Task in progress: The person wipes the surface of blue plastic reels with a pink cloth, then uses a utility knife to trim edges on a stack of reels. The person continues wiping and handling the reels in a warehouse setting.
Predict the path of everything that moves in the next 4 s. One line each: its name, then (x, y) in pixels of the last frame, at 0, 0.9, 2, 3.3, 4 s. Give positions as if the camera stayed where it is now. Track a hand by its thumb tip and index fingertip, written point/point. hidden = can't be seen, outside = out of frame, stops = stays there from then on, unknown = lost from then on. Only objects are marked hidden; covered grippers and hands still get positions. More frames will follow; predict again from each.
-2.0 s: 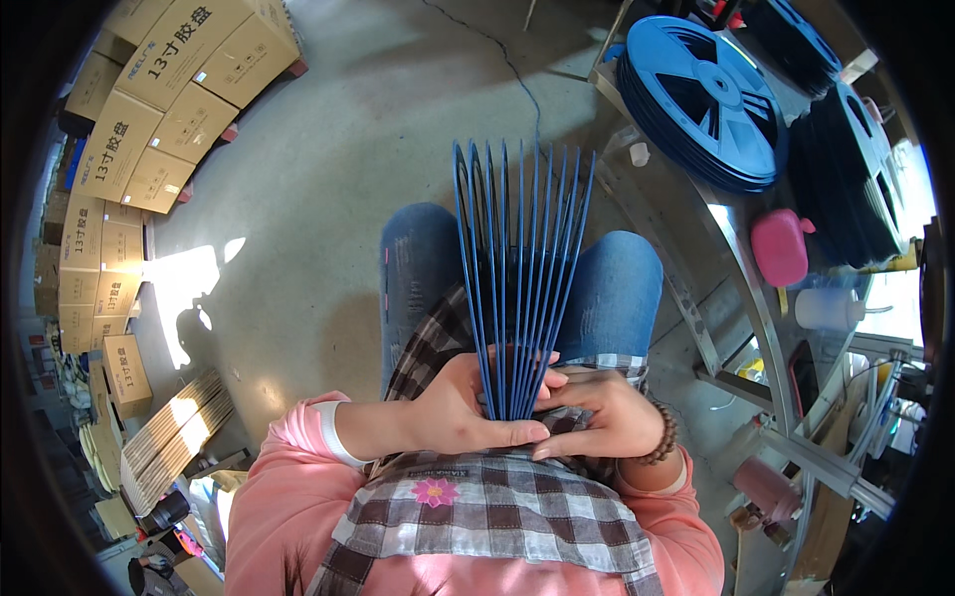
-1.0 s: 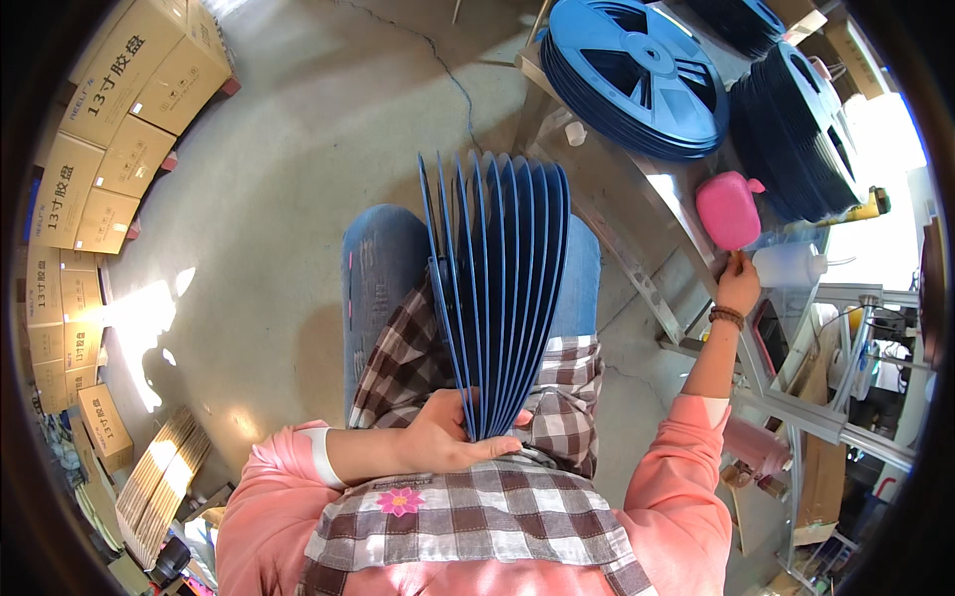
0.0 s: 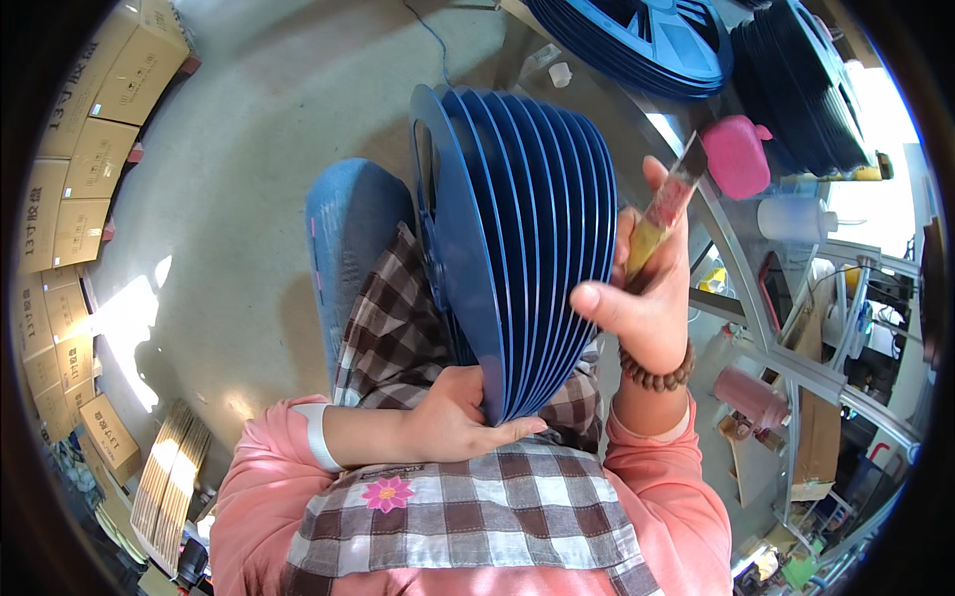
stack of blue plastic reel discs: (510, 246) (525, 247) (411, 256) (307, 201) (441, 187)
utility knife with yellow taped handle: (667, 206) (698, 216) (605, 310) (417, 277) (503, 338)
left hand: (538, 426)/(538, 393) (544, 432)/(540, 397) (423, 189)/(464, 209) (167, 53)/(188, 52) outside/(427, 39)
right hand: (565, 291)/(645, 161) (623, 267)/(673, 178) (565, 287)/(540, 318) (406, 284)/(414, 307) (489, 248)/(418, 288)

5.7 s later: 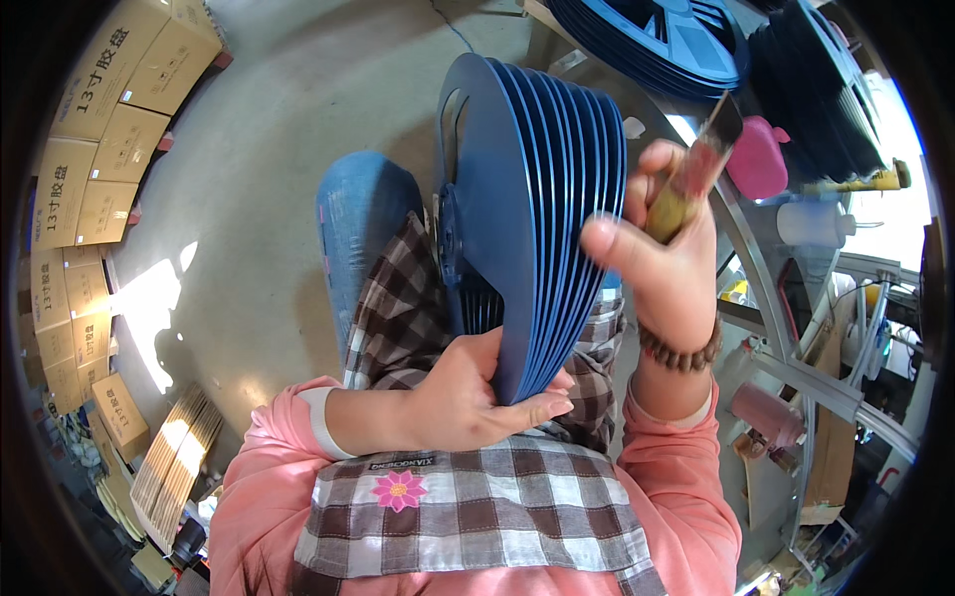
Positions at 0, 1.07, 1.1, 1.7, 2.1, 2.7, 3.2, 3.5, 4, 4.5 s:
utility knife with yellow taped handle: (691, 174) (613, 324) (607, 331) (611, 308) (604, 315) (601, 309) (573, 346) (578, 308) (559, 348) (548, 360)
left hand: (550, 406)/(556, 356) (535, 394)/(554, 323) (536, 394)/(553, 322) (532, 395)/(553, 325) (527, 392)/(551, 321) (535, 389)/(553, 335) (524, 394)/(547, 330) (528, 387)/(548, 346) (523, 390)/(548, 353) (519, 394)/(544, 357)
right hand: (576, 225)/(640, 156) (621, 332)/(604, 298) (617, 340)/(598, 308) (626, 319)/(602, 275) (618, 322)/(596, 283) (617, 313)/(592, 272) (602, 345)/(568, 321) (604, 315)/(570, 274) (588, 347)/(553, 329) (581, 355)/(550, 336)

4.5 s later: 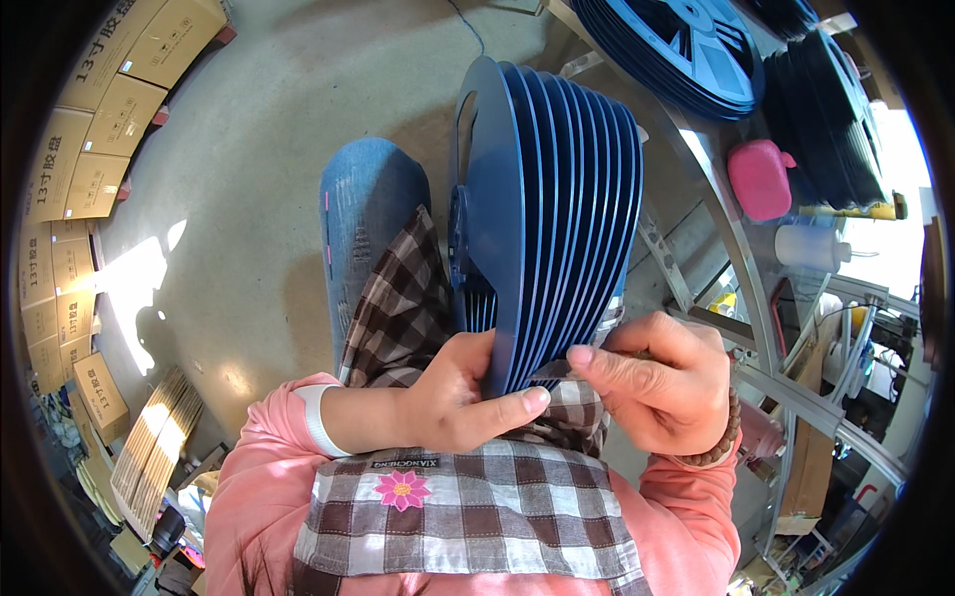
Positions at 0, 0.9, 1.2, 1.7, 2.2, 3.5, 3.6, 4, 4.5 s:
stack of blue plastic reel discs: (542, 223) (541, 222) (540, 223) (538, 222) (531, 217) (426, 205) (421, 198) (423, 166) (377, 162)
utility knife with yellow taped handle: (571, 370) (591, 328) (570, 361) (589, 326) (631, 313) (544, 313) (538, 323) (542, 291) (545, 237)
left hand: (536, 401)/(560, 365) (543, 401)/(568, 363) (538, 404)/(562, 366) (549, 401)/(570, 361) (524, 394)/(557, 358) (345, 82)/(422, 85) (342, 58)/(398, 66) outside (217, 30)/(229, 33)
right hand: (600, 366)/(579, 347) (607, 336)/(585, 298) (598, 357)/(572, 337) (605, 329)/(579, 302) (642, 321)/(643, 286) (513, 322)/(510, 330) (515, 334)/(517, 332) (499, 354)/(509, 196) (496, 311)/(501, 171)

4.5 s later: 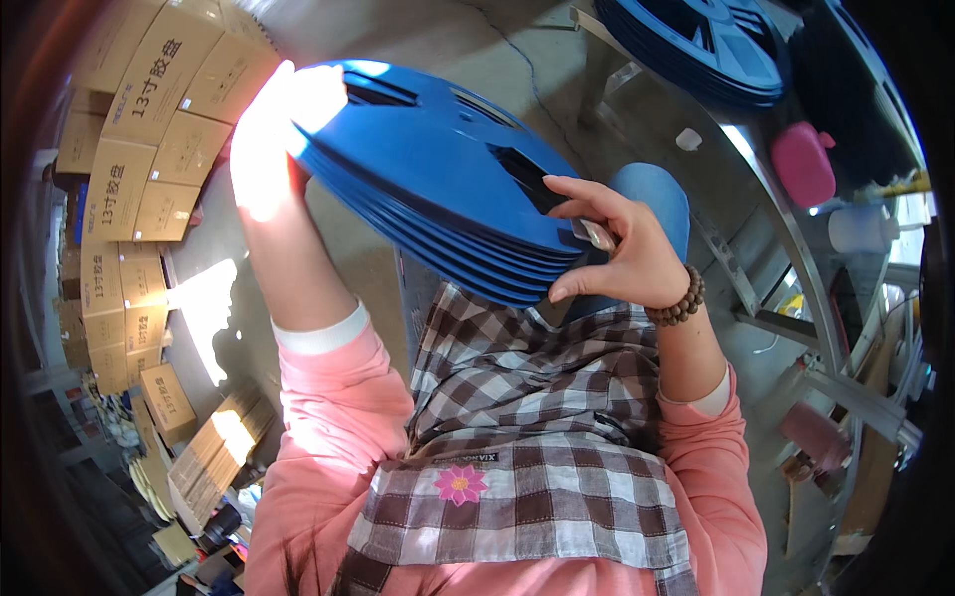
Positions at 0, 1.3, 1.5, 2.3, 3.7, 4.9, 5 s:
stack of blue plastic reel discs: (440, 179) (422, 205) (422, 205) (429, 209) (432, 212) (413, 198) (423, 203)
utility knife with yellow taped handle: (594, 235) (537, 271) (542, 267) (534, 298) (423, 446) (487, 338) (496, 346)
left hand: (282, 72)/(291, 74) (269, 230)/(294, 213) (271, 232)/(293, 215) (289, 250)/(311, 230) (274, 248)/(296, 231) (284, 123)/(338, 123) (307, 108)/(356, 113)
right hand: (554, 307)/(550, 179) (518, 268)/(553, 192) (525, 264)/(558, 189) (512, 292)/(536, 212) (419, 428)/(387, 386) (484, 329)/(488, 314) (492, 346)/(498, 326)

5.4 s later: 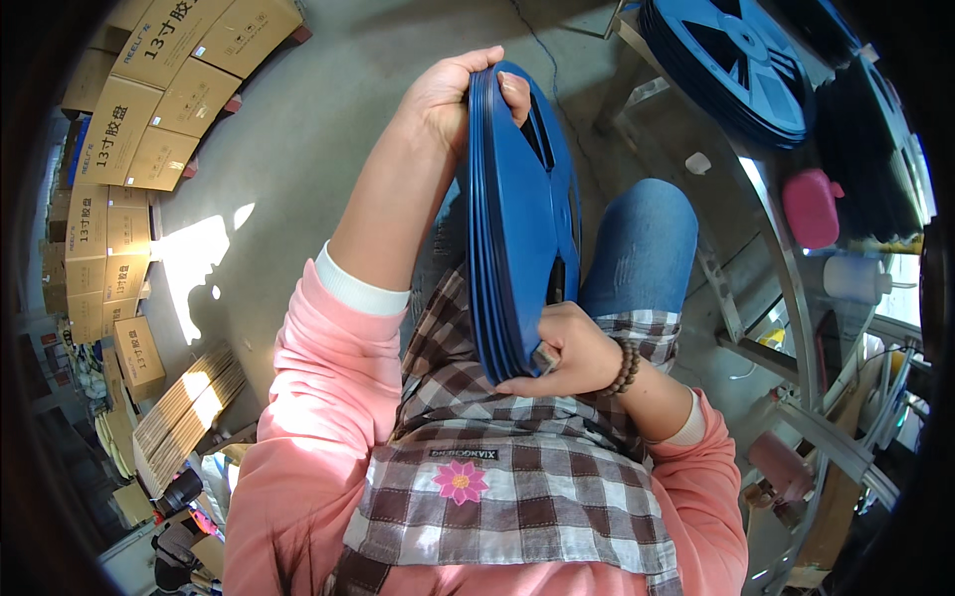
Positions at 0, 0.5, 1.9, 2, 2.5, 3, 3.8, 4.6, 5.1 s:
stack of blue plastic reel discs: (519, 221) (537, 205) (562, 222) stops
utility knife with yellow taped handle: (545, 358) hidden (694, 298) (683, 295) (674, 286) (649, 317) (673, 253) (652, 304) (616, 363)
left hand: (498, 47)/(503, 76) (507, 39)/(551, 82) (590, 382)/(611, 305) (591, 383)/(610, 308) (592, 392)/(614, 322) (585, 382)/(607, 309) (587, 394)/(608, 306) (587, 395)/(610, 322) (587, 387)/(605, 321)
right hand: (506, 391)/(512, 347) (508, 354)/(522, 319) (710, 296)/(683, 264) (695, 293)/(684, 260) (684, 289)/(678, 254) (658, 330)/(654, 291) (677, 254)/(671, 221) (666, 309)/(655, 271) (636, 366)/(623, 338)

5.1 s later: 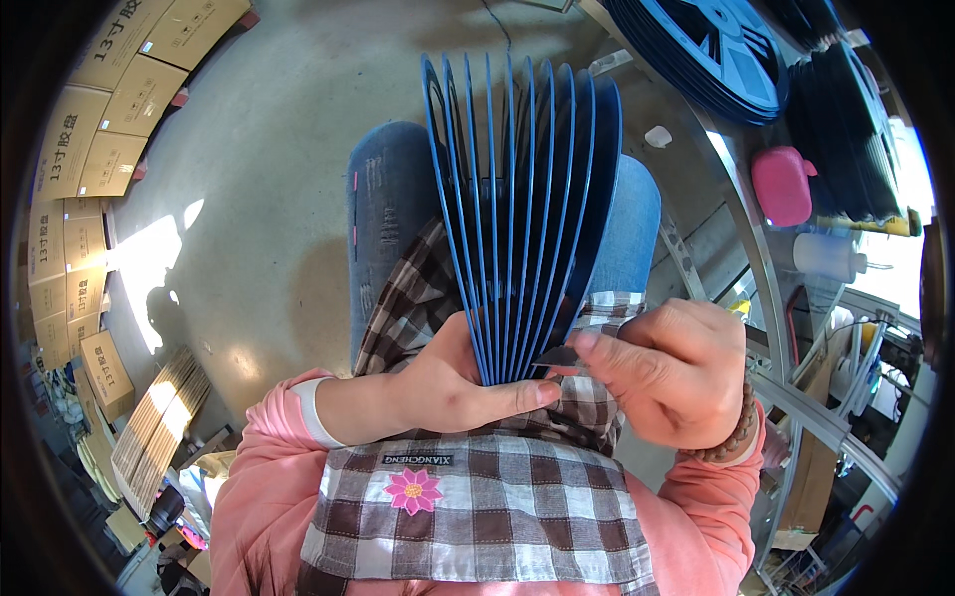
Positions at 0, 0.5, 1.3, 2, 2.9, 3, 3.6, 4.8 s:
stack of blue plastic reel discs: (521, 213) (526, 215) (526, 212) (539, 213) (535, 213) (535, 213) (542, 212) (547, 215)
utility knife with yellow taped handle: (583, 364) (628, 257) (574, 365) (627, 248) (595, 326) (595, 325) (621, 263) (601, 347)
left hand: (552, 388)/(569, 313) (548, 398)/(572, 294) (539, 389)/(568, 300) (548, 396)/(576, 298) (557, 384)/(582, 334) (557, 383)/(581, 335) (552, 402)/(587, 340) (555, 400)/(581, 356)
right hand: (605, 363)/(590, 337) (646, 262)/(629, 219) (599, 363)/(580, 342) (640, 251)/(631, 221) (606, 335)/(603, 311) (607, 332)/(604, 308) (630, 264)/(630, 231) (601, 345)/(608, 326)

